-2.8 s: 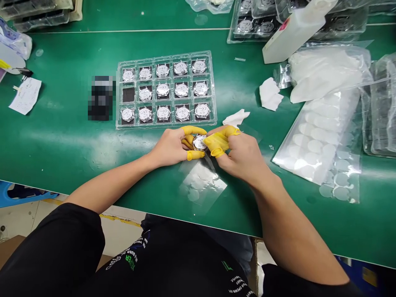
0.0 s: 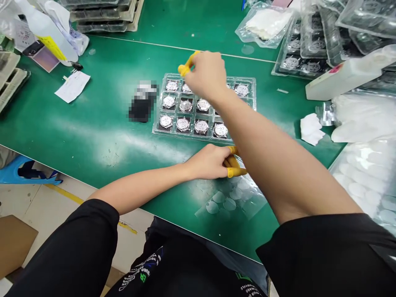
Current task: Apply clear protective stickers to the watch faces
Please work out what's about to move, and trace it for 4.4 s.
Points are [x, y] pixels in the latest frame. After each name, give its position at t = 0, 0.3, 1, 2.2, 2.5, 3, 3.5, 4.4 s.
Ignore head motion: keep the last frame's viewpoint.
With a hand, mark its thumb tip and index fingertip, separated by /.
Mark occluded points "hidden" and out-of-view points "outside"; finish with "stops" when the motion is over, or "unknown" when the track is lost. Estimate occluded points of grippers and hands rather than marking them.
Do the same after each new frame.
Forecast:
silver watch case: [186, 105] [186, 105] [184, 106] [249, 159] [249, 157] [245, 156] [241, 157] [253, 171]
small white wiping cloth: [282, 144] [282, 144] [282, 144] [281, 144] [281, 151] [273, 159] [259, 160] [290, 146]
left hand: [240, 174]/[240, 166] [242, 175]/[233, 171] [239, 173]/[240, 168] [241, 174]/[243, 153] [242, 173]/[245, 150] [238, 173]/[242, 152] [238, 172]/[242, 152] [236, 176]/[249, 162]
right hand: [177, 81]/[183, 81] [170, 91]/[176, 86] [182, 109]/[189, 104] [272, 143]/[273, 139] [270, 148]/[269, 146] [249, 155]/[246, 155] [247, 156]/[244, 156] [259, 162]/[257, 147]

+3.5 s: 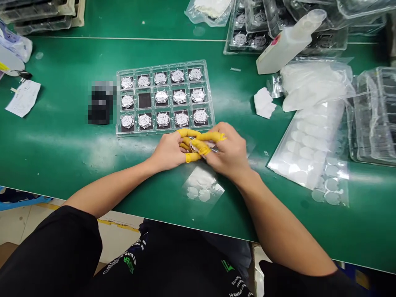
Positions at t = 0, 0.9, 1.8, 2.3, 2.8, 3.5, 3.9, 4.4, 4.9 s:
silver watch case: [196, 146] [204, 156] [200, 145] [197, 142] [198, 143] [197, 144] stops
small white wiping cloth: [209, 146] [230, 128] stops
left hand: [200, 160]/[202, 139] [199, 163]/[207, 148] [203, 160]/[202, 137] [201, 157]/[199, 135] [200, 159]/[201, 137] stops
right hand: [202, 143]/[201, 144] [217, 147]/[214, 133] [221, 148]/[217, 146] [226, 149]/[224, 149] [202, 143]/[204, 143] [200, 142]/[204, 144] [200, 143]/[205, 145] [195, 150]/[208, 141] [197, 141]/[206, 141]

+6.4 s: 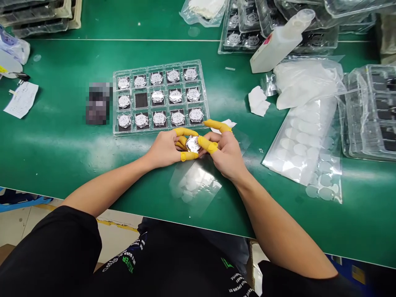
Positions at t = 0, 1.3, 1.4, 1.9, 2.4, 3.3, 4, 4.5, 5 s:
silver watch case: [193, 144] [197, 147] [195, 147] [140, 103] stops
silver watch case: [158, 97] [158, 97] [158, 97] [159, 96] [160, 96] [193, 140] stops
small white wiping cloth: [225, 125] [225, 125] [225, 125] [225, 125] [225, 125] [220, 129] [207, 146] [329, 34] hidden
left hand: [198, 159]/[198, 137] [198, 159]/[202, 138] [198, 158]/[202, 136] [197, 158]/[198, 147] [198, 159]/[197, 149] [196, 154]/[195, 132] stops
right hand: [194, 142]/[203, 125] [196, 149]/[202, 131] [196, 146]/[202, 132] [138, 103]/[142, 97] [157, 101]/[165, 93] [218, 125]/[222, 123] [196, 139]/[197, 138] [320, 20]/[327, 25] unknown

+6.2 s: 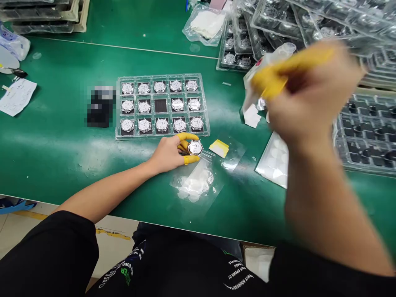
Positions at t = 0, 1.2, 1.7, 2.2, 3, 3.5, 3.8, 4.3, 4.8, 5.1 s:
silver watch case: [195, 148] [190, 148] [197, 149] [202, 158] [197, 149] stops
small white wiping cloth: [252, 92] [200, 153] [217, 143] [217, 138] stops
left hand: [197, 161]/[197, 141] [197, 161]/[199, 141] [198, 161]/[200, 141] [198, 165]/[208, 152] [199, 163]/[200, 142] stops
right hand: [255, 75]/[254, 84] [198, 146]/[200, 146] [218, 136]/[219, 128] [213, 153]/[208, 151] [222, 136]/[220, 139] [202, 149]/[201, 150] [202, 148]/[201, 150] [202, 148]/[202, 149] [207, 143]/[207, 145] [215, 153]/[226, 149]

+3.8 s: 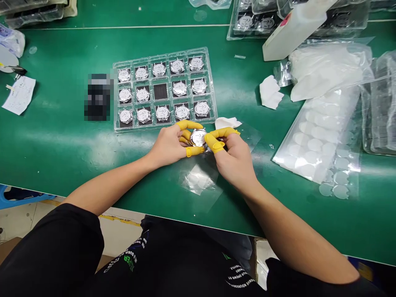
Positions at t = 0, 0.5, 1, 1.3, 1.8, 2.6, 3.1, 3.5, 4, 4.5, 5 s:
silver watch case: [199, 138] [199, 138] [199, 137] [200, 137] [200, 137] [198, 141] [201, 141] [203, 91] [160, 93] stops
silver watch case: [179, 88] [179, 88] [179, 88] [179, 88] [179, 88] [179, 88] [179, 88] [179, 88] [181, 91] [194, 95] [200, 138]
yellow and white squeegee pad: hidden hidden hidden [231, 138] [252, 122] [211, 138] [227, 141] stops
left hand: [202, 153]/[204, 130] [202, 153]/[203, 130] [203, 153]/[203, 130] [202, 152]/[202, 130] [202, 152]/[202, 131] [203, 155]/[204, 134] [202, 155]/[206, 133] [205, 150]/[204, 126] [203, 152]/[206, 137] [206, 147]/[201, 122] [200, 153]/[204, 130]
right hand: [206, 137]/[206, 139] [206, 137]/[206, 138] [212, 131]/[212, 133] [222, 141]/[236, 136] [238, 124]/[249, 123] [209, 144]/[215, 146] [231, 127]/[238, 116] [200, 93]/[206, 78] [175, 92]/[185, 87] [187, 100]/[199, 83] [195, 137]/[206, 123]

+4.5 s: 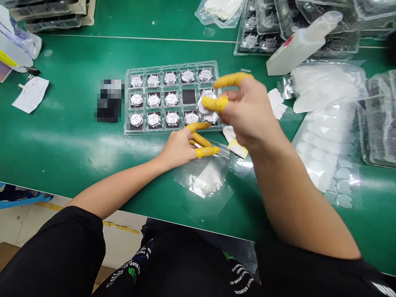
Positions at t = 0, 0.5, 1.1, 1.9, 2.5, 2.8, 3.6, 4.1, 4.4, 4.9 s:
silver watch case: [207, 102] [210, 144] [209, 140] [209, 142] [205, 141] [208, 139] [210, 142] [207, 140] stops
small white wiping cloth: [229, 134] [230, 132] [232, 129] [215, 147] [210, 142] [224, 134] [234, 130] [236, 126] stops
left hand: [216, 152]/[211, 128] [210, 158]/[214, 136] [209, 155]/[213, 134] [209, 156]/[212, 136] [209, 155]/[212, 136] [209, 154]/[210, 134] [212, 154]/[213, 133] [211, 154]/[210, 133] [209, 154]/[210, 134] [210, 156]/[209, 136]
right hand: [201, 106]/[212, 91] [208, 142]/[217, 129] [228, 130]/[233, 127] [207, 145]/[209, 141] [207, 143]/[212, 139] [215, 132]/[219, 130] [230, 142]/[231, 132] [226, 148]/[228, 147] [222, 138]/[222, 136] [210, 141]/[213, 140]

